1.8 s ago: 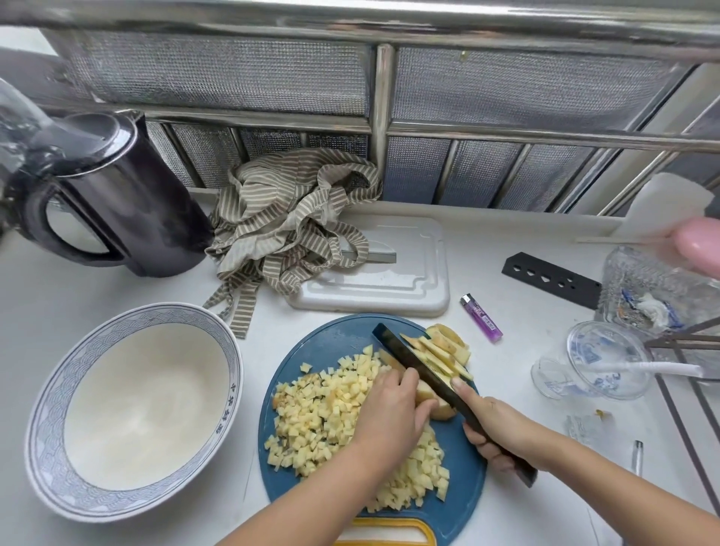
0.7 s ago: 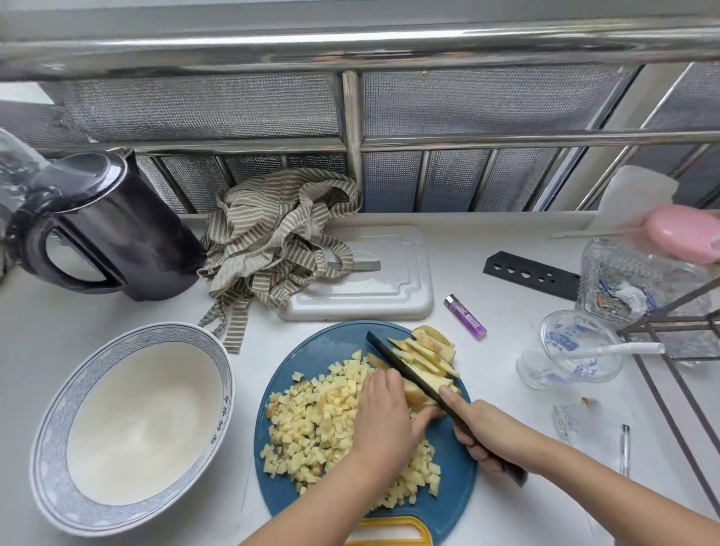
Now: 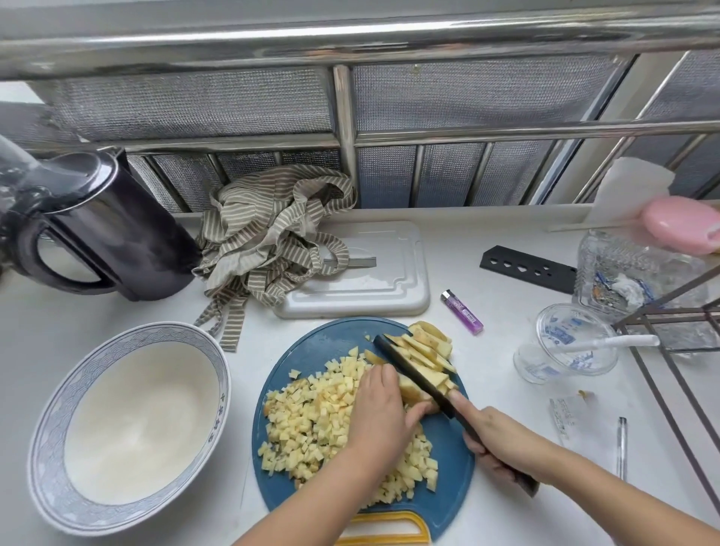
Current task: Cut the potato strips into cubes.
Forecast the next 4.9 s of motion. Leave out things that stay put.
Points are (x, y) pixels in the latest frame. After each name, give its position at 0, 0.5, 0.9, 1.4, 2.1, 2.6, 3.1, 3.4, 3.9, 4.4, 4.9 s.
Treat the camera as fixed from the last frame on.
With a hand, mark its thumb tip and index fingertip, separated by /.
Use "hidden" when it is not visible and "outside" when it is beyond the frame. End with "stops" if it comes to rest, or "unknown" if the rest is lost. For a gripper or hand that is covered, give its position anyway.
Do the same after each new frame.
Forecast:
black kitchen knife: (448, 408) (464, 410) (459, 409) (457, 407) (468, 387) (473, 401) (462, 406) (456, 406) (465, 404) (465, 417) (460, 413)
left hand: (430, 396)/(400, 378) (428, 394)/(399, 381) (415, 394)/(401, 390) (408, 391)/(399, 393) (387, 354)/(378, 350) (400, 372)/(405, 374) (388, 362)/(378, 381) (401, 377)/(401, 395) (403, 374)/(399, 397) (401, 379)/(398, 396) (413, 395)/(404, 406)
right hand: (445, 394)/(489, 438) (469, 393)/(505, 446) (454, 393)/(499, 438) (452, 387)/(494, 438) (469, 371)/(507, 423) (474, 385)/(512, 436) (458, 388)/(501, 435) (449, 387)/(493, 433) (457, 381)/(496, 435) (457, 395)/(497, 450) (452, 388)/(489, 443)

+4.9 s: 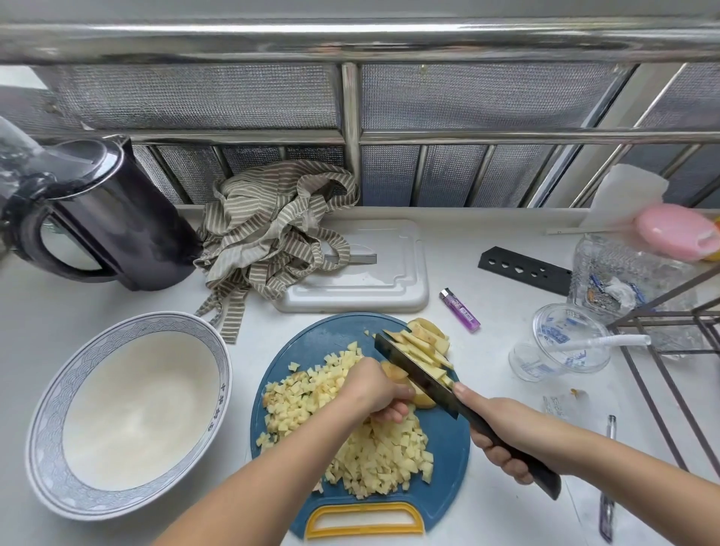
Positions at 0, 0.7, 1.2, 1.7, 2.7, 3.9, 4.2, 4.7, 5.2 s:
black kitchen knife: (459, 406) (449, 408) (450, 406) (460, 418) (456, 407) (426, 371) (422, 372) (413, 374) (410, 375)
left hand: (412, 389)/(402, 400) (413, 389)/(407, 398) (410, 390)/(406, 398) (399, 388)/(403, 395) (401, 389)/(402, 396) (382, 348)/(382, 358) (374, 351)/(377, 358) stops
right hand: (451, 382)/(486, 436) (443, 390)/(477, 442) (450, 390)/(478, 443) (458, 395)/(486, 455) (457, 387)/(484, 444) (419, 348)/(447, 398) (416, 351)/(447, 398) (409, 358)/(441, 404) (406, 357)/(437, 403)

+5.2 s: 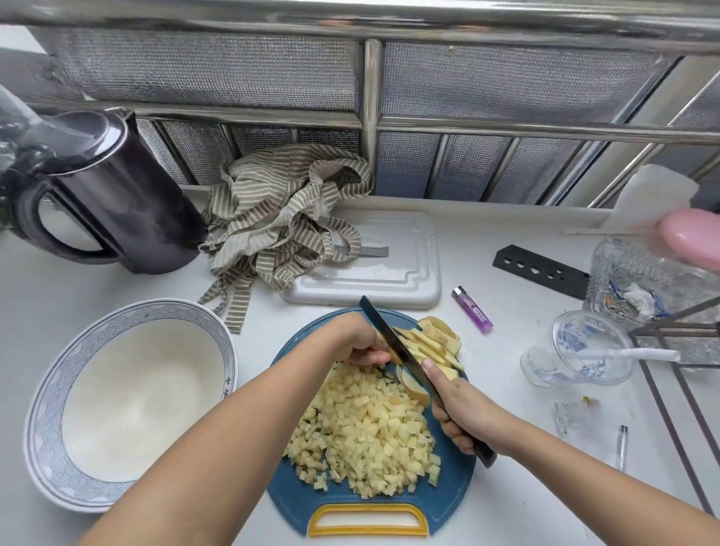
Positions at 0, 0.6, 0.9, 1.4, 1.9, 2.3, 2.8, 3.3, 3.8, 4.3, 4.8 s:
black kitchen knife: (422, 377) (417, 378) (431, 389) (465, 423) (472, 440) (472, 446) (475, 445) (474, 437) (477, 443) (471, 439) (456, 431)
left hand: (379, 349)/(384, 355) (374, 352)/(381, 357) (377, 353)/(383, 360) (399, 375)/(398, 379) (406, 385)/(409, 394) (402, 386)/(409, 394) (402, 387)/(407, 396) (399, 385)/(407, 394) (404, 391)/(407, 398) (400, 387)/(408, 397) (412, 393)/(413, 399)
right hand: (419, 358)/(449, 408) (414, 361)/(437, 414) (431, 374)/(459, 425) (462, 406)/(496, 465) (469, 420)/(507, 482) (470, 426)/(512, 486) (470, 420)/(513, 482) (470, 414)/(515, 477) (472, 419)/(513, 483) (469, 417)/(509, 477) (457, 419)/(493, 481)

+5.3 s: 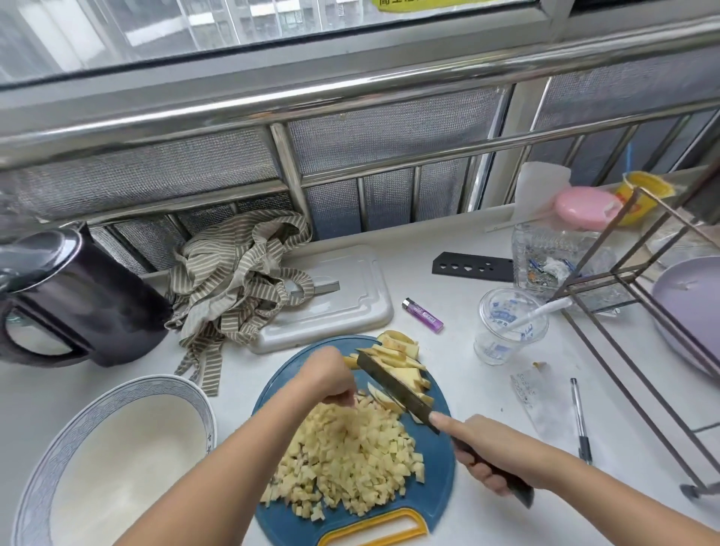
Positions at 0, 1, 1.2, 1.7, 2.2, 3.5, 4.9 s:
black kitchen knife: (434, 419) (411, 408) (411, 417) (414, 410) (477, 418) (491, 404) (442, 386)
left hand: (341, 385)/(346, 393) (387, 383)/(396, 383) (394, 390)/(400, 393) (410, 402)/(405, 388) (386, 370)/(393, 375) (346, 378)/(336, 388) (361, 375)/(371, 360)
right hand: (426, 413)/(472, 452) (418, 424)/(459, 438) (417, 429)/(459, 440) (425, 419)/(458, 428) (486, 435)/(531, 449) (494, 424)/(539, 446) (446, 414)/(465, 434)

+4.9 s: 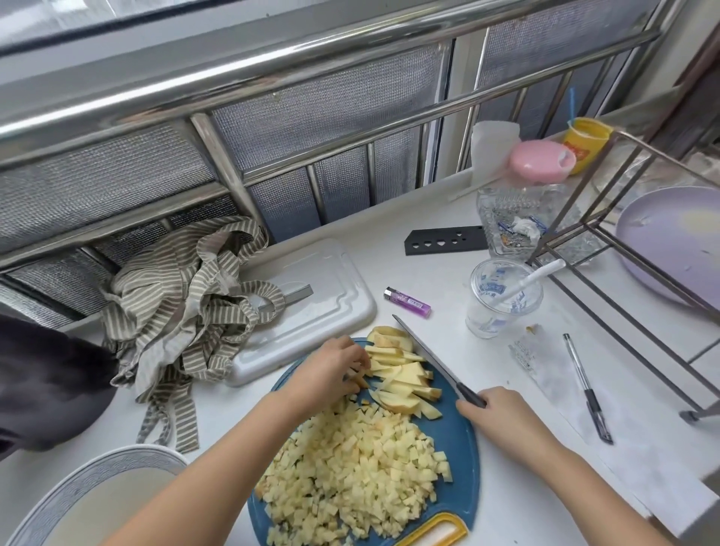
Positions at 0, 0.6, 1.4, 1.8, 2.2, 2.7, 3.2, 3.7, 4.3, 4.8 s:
black kitchen knife: (448, 375) (451, 374) (462, 377) (460, 397) (461, 405) (467, 418) (443, 424) (429, 406) (428, 397) (433, 392)
bunch of potato strips: (398, 374) (397, 376) (403, 375) (399, 375) (401, 377) (410, 383) (404, 388) (387, 386) (388, 380) (390, 379)
left hand: (359, 383)/(366, 364) (355, 378)/(353, 361) (398, 393)/(392, 365) (388, 328)/(388, 317) (398, 335)/(398, 328) (423, 410)/(412, 349) (422, 416)/(408, 355) (406, 388)/(365, 352) (407, 386)/(362, 348) (404, 393)/(362, 352)
right hand: (457, 403)/(483, 419) (460, 404)/(490, 423) (472, 406)/(506, 426) (450, 405)/(485, 444) (451, 413)/(477, 457) (469, 430)/(471, 487) (446, 422)/(452, 479) (433, 401)/(456, 449) (434, 400)/(461, 441) (439, 392)/(474, 428)

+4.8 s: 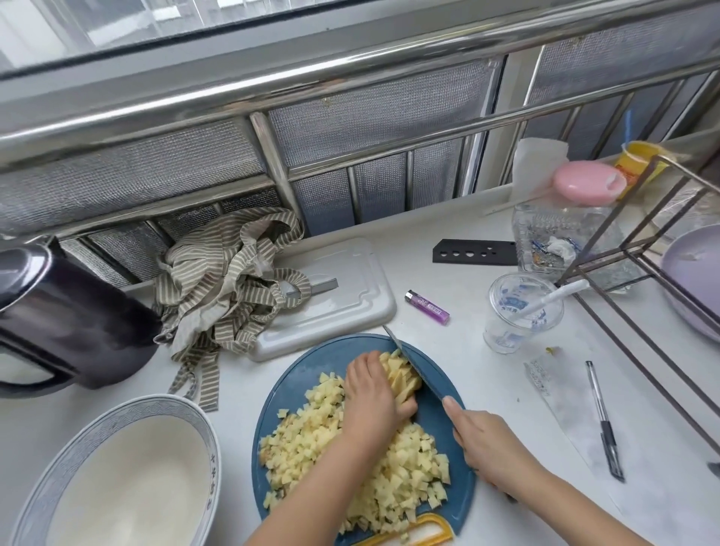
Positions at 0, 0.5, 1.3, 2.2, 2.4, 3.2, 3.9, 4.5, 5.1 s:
black kitchen knife: (436, 394) (434, 406) (437, 395) (436, 417) (434, 415) (426, 391) (421, 411) (421, 414) (421, 408)
left hand: (410, 393)/(375, 348) (411, 391)/(377, 349) (411, 391)/(374, 345) (413, 387)/(373, 354) (409, 394)/(373, 354) (407, 386)/(370, 351) (406, 396)/(373, 378) (406, 406)/(376, 389) (401, 392)/(367, 351)
right hand: (442, 395)/(472, 436) (444, 412)/(478, 452) (439, 390)/(470, 430) (446, 418)/(482, 467) (441, 419)/(478, 462) (428, 386)/(465, 422) (432, 413)/(470, 462) (424, 413)/(459, 459) (424, 400)/(458, 443)

